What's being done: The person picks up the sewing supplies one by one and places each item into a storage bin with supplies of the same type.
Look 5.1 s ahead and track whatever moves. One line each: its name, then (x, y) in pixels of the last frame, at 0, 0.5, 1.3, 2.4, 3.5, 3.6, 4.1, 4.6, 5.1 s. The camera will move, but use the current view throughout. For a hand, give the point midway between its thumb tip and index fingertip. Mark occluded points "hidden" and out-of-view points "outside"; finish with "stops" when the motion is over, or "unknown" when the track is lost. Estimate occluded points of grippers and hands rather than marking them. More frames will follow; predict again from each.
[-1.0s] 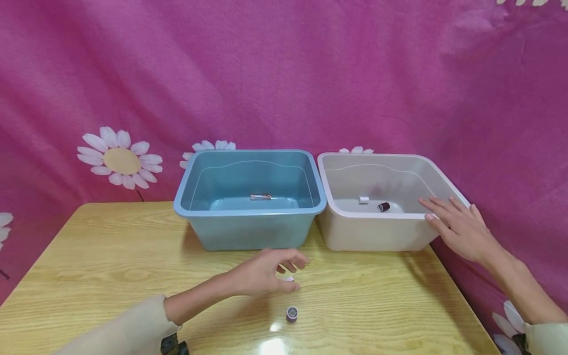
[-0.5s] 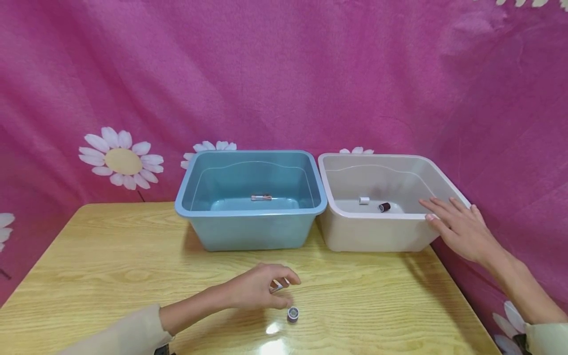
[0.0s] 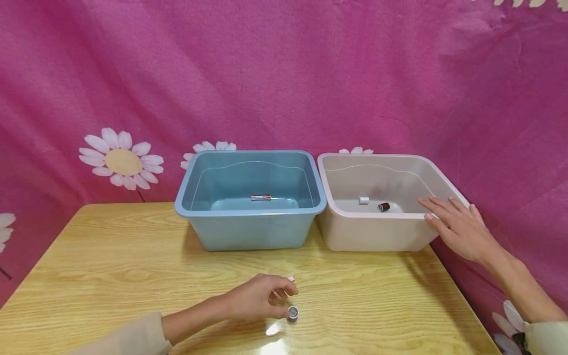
small grey thread spool with white rim: (293, 314) (293, 314) (293, 313) (293, 313) (294, 311) (295, 310) (297, 299) (302, 283) (307, 265)
left hand: (298, 298) (299, 303) (302, 307) (302, 309) (302, 309) (302, 307) (304, 298) (307, 281) (314, 263)

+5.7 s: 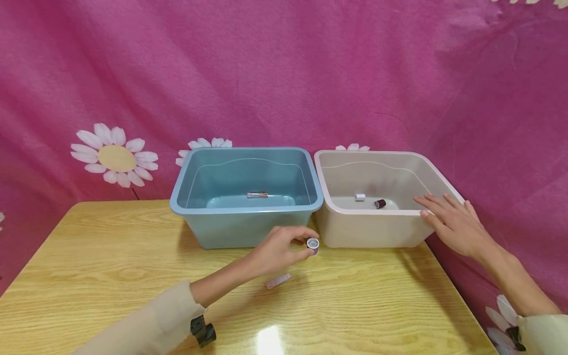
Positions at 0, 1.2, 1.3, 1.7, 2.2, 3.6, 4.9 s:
small grey thread spool with white rim: (312, 246) (334, 212) (337, 210) (347, 203) (360, 197) (372, 189) (374, 185)
left hand: (319, 244) (339, 213) (342, 210) (351, 203) (364, 197) (375, 190) (377, 186)

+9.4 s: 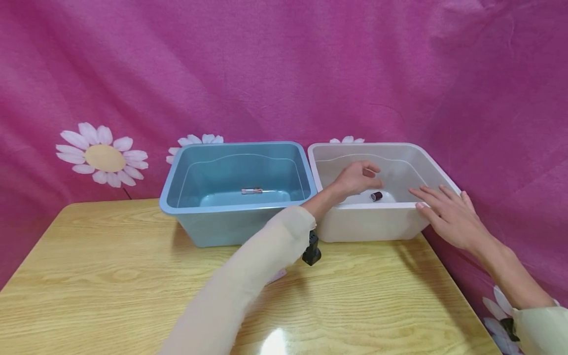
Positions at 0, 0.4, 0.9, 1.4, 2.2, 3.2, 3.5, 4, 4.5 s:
left hand: (381, 178) (382, 181) (384, 190) (380, 206) (343, 232) (291, 251) (286, 257) (281, 265) (281, 271)

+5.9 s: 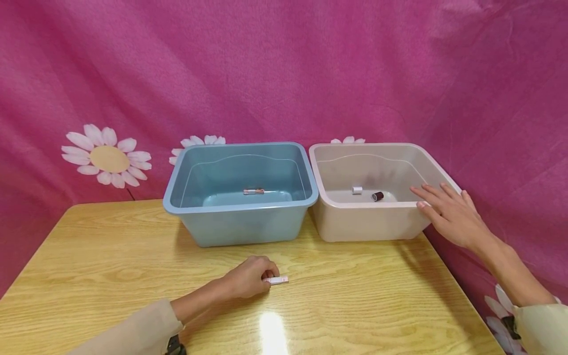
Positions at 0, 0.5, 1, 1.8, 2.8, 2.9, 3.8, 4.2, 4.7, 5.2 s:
slim white and pink needle tube: (276, 281) (277, 280) (274, 274) (266, 264) (259, 233) (257, 226) (247, 182) (248, 180) stops
left hand: (278, 277) (278, 276) (276, 272) (267, 262) (260, 233) (258, 227) (250, 186) (250, 184) stops

